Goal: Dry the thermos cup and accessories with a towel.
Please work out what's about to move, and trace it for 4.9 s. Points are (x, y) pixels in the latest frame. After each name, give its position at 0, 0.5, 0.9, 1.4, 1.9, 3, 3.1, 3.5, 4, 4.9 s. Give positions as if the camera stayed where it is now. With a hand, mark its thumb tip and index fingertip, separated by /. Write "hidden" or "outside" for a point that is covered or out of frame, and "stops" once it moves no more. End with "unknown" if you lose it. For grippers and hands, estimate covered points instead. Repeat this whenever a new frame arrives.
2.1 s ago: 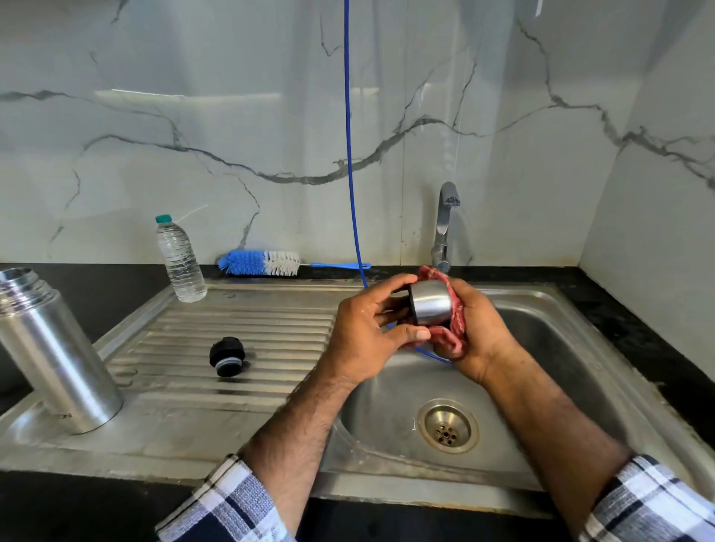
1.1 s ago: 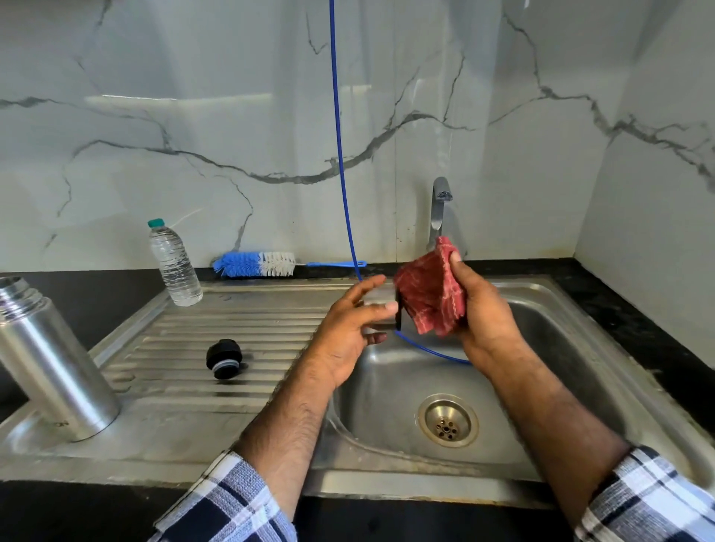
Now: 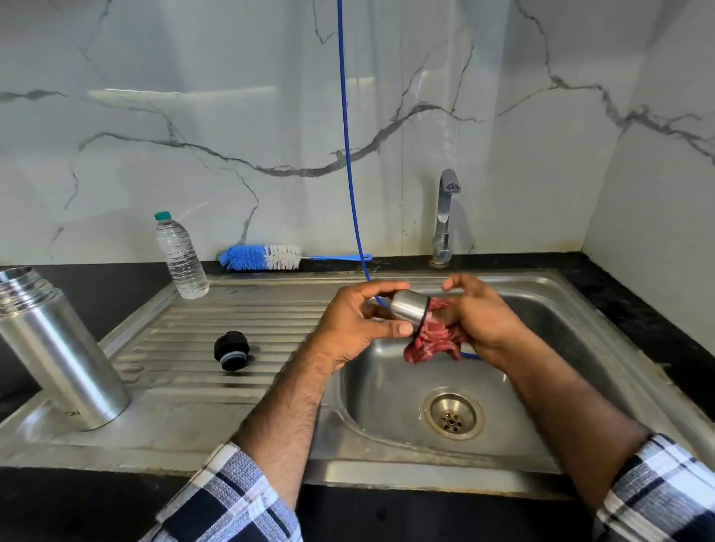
small steel thermos lid cup: (409, 308) (386, 323) (389, 301) (379, 286) (294, 264) (277, 307) (278, 305) (280, 310) (273, 305) (273, 305)
red checked towel: (436, 334) (414, 315) (424, 290) (423, 301) (325, 276) (300, 296) (299, 295) (319, 295) (433, 329) (412, 300)
left hand: (410, 334)/(408, 287) (392, 299)/(399, 319) (386, 291)/(389, 293) (380, 290)/(371, 282) (292, 259)/(277, 252) (269, 301)/(253, 296) (270, 301)/(252, 296) (278, 285)/(283, 279) (411, 285)/(406, 292) (376, 296)/(375, 277)
right hand: (435, 323)/(435, 294) (414, 326)/(397, 284) (420, 289)/(424, 267) (422, 289)/(428, 281) (339, 258)/(341, 256) (309, 274)/(315, 274) (309, 272)/(314, 273) (331, 276)/(331, 278) (468, 257)/(417, 292) (438, 304)/(434, 291)

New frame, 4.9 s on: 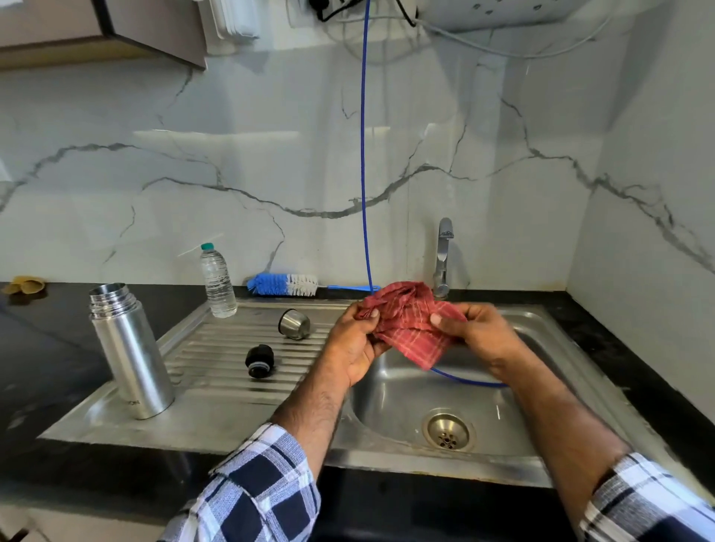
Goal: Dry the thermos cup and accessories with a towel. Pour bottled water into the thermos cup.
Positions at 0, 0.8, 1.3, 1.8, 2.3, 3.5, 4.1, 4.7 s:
red checked towel: (410, 321) (442, 339) (507, 325) outside (688, 441) (605, 387) hidden hidden
left hand: (382, 319)/(382, 304) (432, 310)/(438, 311) (481, 356)/(474, 348) outside/(709, 431) (657, 440)/(630, 440) (371, 324)/(362, 336) (279, 325)/(271, 341) (253, 314)/(249, 317)
right hand: (432, 327)/(429, 317) (458, 275)/(448, 277) (521, 251)/(514, 246) (683, 291)/(699, 292) (628, 385)/(612, 362) (386, 340)/(403, 333) (297, 331)/(318, 337) (275, 326)/(288, 313)

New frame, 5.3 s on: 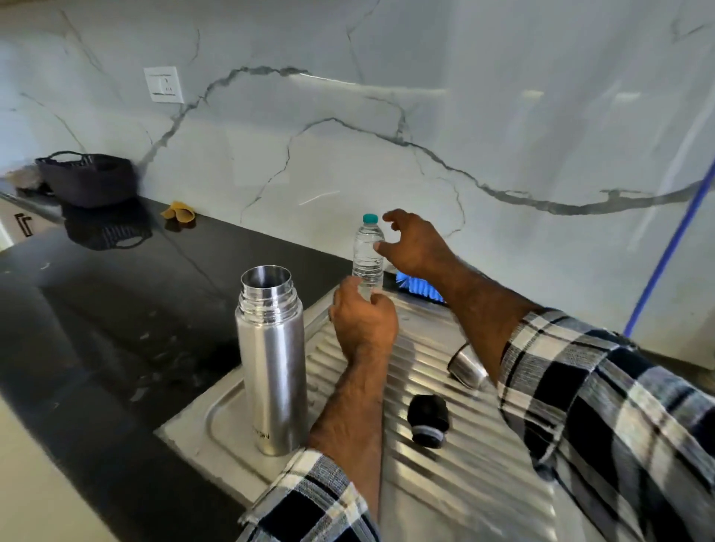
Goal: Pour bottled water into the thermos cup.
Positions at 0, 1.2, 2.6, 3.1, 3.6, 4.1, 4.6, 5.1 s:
clear plastic water bottle: (368, 257) (493, 394) (404, 389) (409, 396) (432, 386) (441, 393) (503, 359) outside
teal bottle cap: (370, 219) (588, 334) (503, 518) outside outside stops
stainless steel thermos body: (273, 361) (273, 361) (273, 361) (273, 361) (273, 361) (273, 361) (313, 355) outside
left hand: (374, 292)/(359, 279) (624, 473)/(547, 397) (474, 463)/(418, 401) (477, 461)/(420, 398) (526, 448)/(462, 391) (309, 355)/(198, 335) (362, 344)/(309, 316) outside
right hand: (376, 245)/(386, 220) (560, 332)/(590, 343) outside/(507, 512) outside/(489, 514) (415, 513)/(446, 442) (418, 487)/(457, 391) (502, 433)/(541, 359) outside

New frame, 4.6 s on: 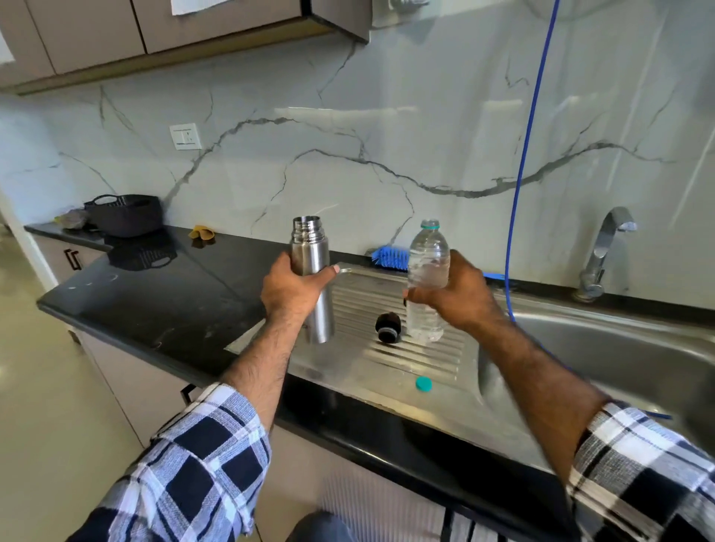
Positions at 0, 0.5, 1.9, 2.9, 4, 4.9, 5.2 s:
clear plastic water bottle: (427, 283) (614, 265) (666, 285) (666, 276) (673, 277) (670, 274) (667, 273)
stainless steel thermos body: (313, 280) (518, 302) (564, 341) stops
left hand: (338, 270)/(309, 261) (548, 294)/(511, 277) (603, 341)/(555, 315) stops
right hand: (404, 296)/(426, 265) (583, 287)/(616, 241) (668, 299)/(651, 248) (649, 289)/(645, 234) (661, 286)/(649, 235) stops

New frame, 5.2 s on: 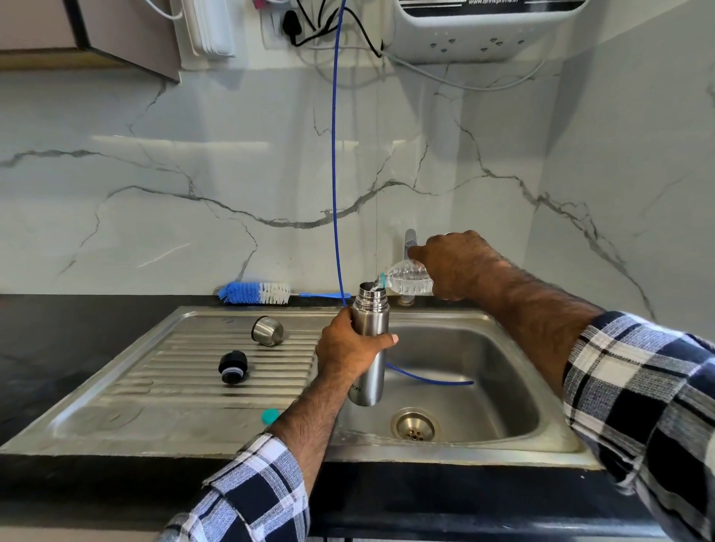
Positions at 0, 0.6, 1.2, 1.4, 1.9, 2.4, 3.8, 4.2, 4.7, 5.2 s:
clear plastic water bottle: (425, 277) (423, 278) (420, 276) (419, 274) (421, 268) (424, 257) (394, 245) (398, 240) (401, 264) (239, 297)
stainless steel thermos body: (369, 343) (367, 345) (365, 348) (364, 348) (363, 349) (367, 348) (375, 354) (373, 349) (350, 332) (183, 323)
left hand: (399, 337)/(367, 321) (397, 338)/(363, 326) (397, 342)/(362, 328) (395, 341)/(361, 328) (394, 343)/(360, 330) (398, 342)/(364, 328) (408, 347)/(374, 332) (404, 342)/(371, 325) (377, 324)/(345, 311) (210, 311)/(176, 298)
right hand: (421, 288)/(409, 252) (422, 286)/(408, 253) (426, 286)/(405, 251) (423, 281)/(402, 251) (423, 277)/(402, 250) (423, 269)/(401, 242) (403, 249)/(368, 240) (411, 249)/(375, 233) (391, 285)/(395, 245) (237, 320)/(234, 299)

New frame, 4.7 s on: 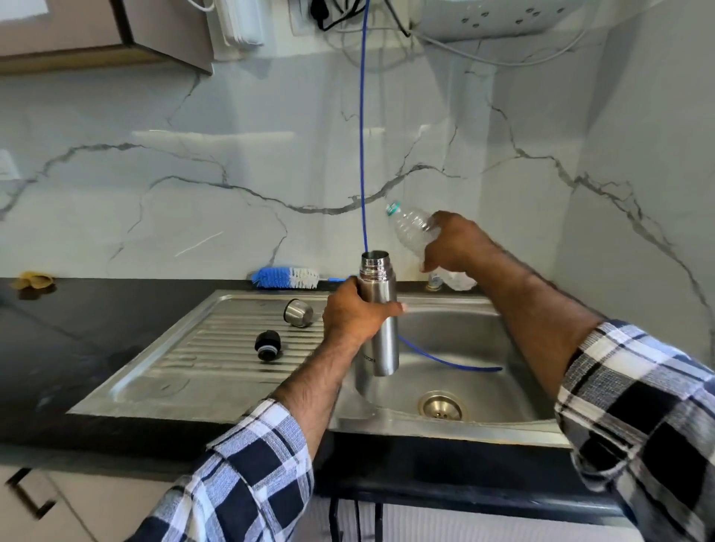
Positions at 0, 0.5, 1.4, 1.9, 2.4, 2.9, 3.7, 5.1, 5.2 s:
clear plastic water bottle: (430, 246) (275, 278) (243, 305) (258, 319) (247, 333) (306, 318) (363, 314) (361, 330) (365, 332)
teal bottle cap: (304, 391) (304, 391) (304, 391) (304, 391) (302, 392) (342, 328) (385, 284) (389, 281) (389, 280)
stainless steel thermos body: (380, 313) (224, 301) (151, 334) stops
left hand: (407, 305)/(375, 293) (247, 291)/(217, 279) (177, 316)/(137, 311) (265, 296)/(245, 299) (261, 303)/(252, 302) (324, 291)/(312, 291) (386, 312)/(363, 291) (378, 303)/(376, 302) (381, 304)/(378, 303)
right hand: (420, 267)/(425, 228) (273, 299)/(270, 280) (222, 325)/(233, 298) (254, 341)/(267, 308) (300, 389)/(292, 387) (350, 332)/(342, 324) (391, 285)/(387, 276) (392, 281)/(391, 265) (391, 279)/(390, 269)

